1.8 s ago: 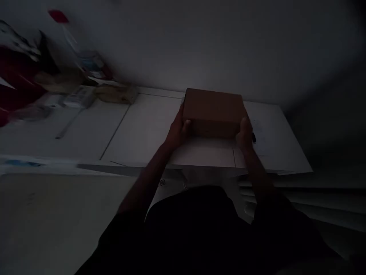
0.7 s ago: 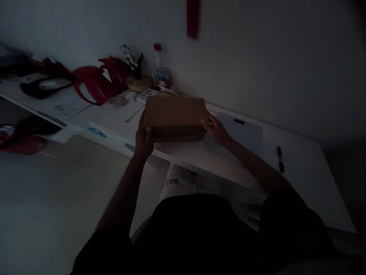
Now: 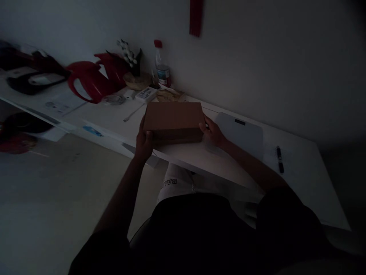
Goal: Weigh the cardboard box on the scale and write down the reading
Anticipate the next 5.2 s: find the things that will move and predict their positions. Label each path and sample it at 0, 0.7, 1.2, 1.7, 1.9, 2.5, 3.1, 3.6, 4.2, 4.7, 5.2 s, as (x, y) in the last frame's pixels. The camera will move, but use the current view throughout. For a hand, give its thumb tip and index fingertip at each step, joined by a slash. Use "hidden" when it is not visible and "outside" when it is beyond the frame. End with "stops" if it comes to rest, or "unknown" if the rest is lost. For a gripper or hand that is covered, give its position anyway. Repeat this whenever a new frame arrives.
brown cardboard box: (173, 122) (176, 123) (238, 128) stops
black pen: (280, 160) (280, 160) (280, 160) (280, 160) (280, 160) (280, 159) (289, 147) (306, 157) (289, 156) stops
left hand: (150, 131)/(147, 116) (151, 133)/(148, 118) (171, 132)/(172, 112) (243, 166)/(248, 163) (252, 177)/(259, 179) (270, 196)/(281, 193) (267, 195)/(275, 191) stops
right hand: (200, 123)/(197, 112) (200, 124)/(198, 112) (226, 119)/(217, 119) (260, 141)/(255, 148) (282, 147)/(281, 154) (276, 154)/(280, 154) (293, 146)/(291, 142) (282, 148)/(283, 154) (273, 148)/(274, 155) stops

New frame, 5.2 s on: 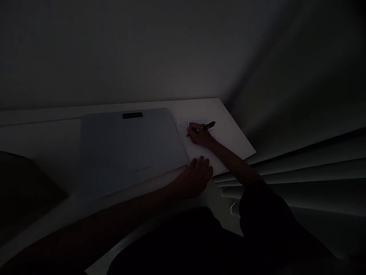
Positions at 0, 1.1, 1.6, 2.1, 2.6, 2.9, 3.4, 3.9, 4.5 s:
black pen: (202, 128) (194, 126) stops
left hand: (207, 179)/(211, 168) (207, 179)/(210, 168) (207, 179)/(210, 168) (207, 179)/(210, 167) (208, 178)/(210, 168) (209, 178)/(211, 168) (175, 208)/(179, 192) unknown
right hand: (187, 128)/(192, 134) (200, 122)/(197, 118) (196, 125)/(199, 121) (200, 117)/(200, 119) (195, 126)/(197, 130) (194, 126)/(197, 130) (186, 126)/(189, 126) outside/(4, 140) outside

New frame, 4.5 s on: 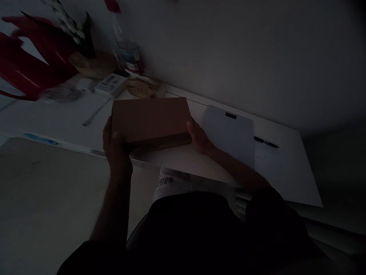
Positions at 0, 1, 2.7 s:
brown cardboard box: (151, 124) (146, 124) (232, 125)
right hand: (187, 120)/(181, 112) (189, 122)/(184, 111) (274, 140)/(266, 127)

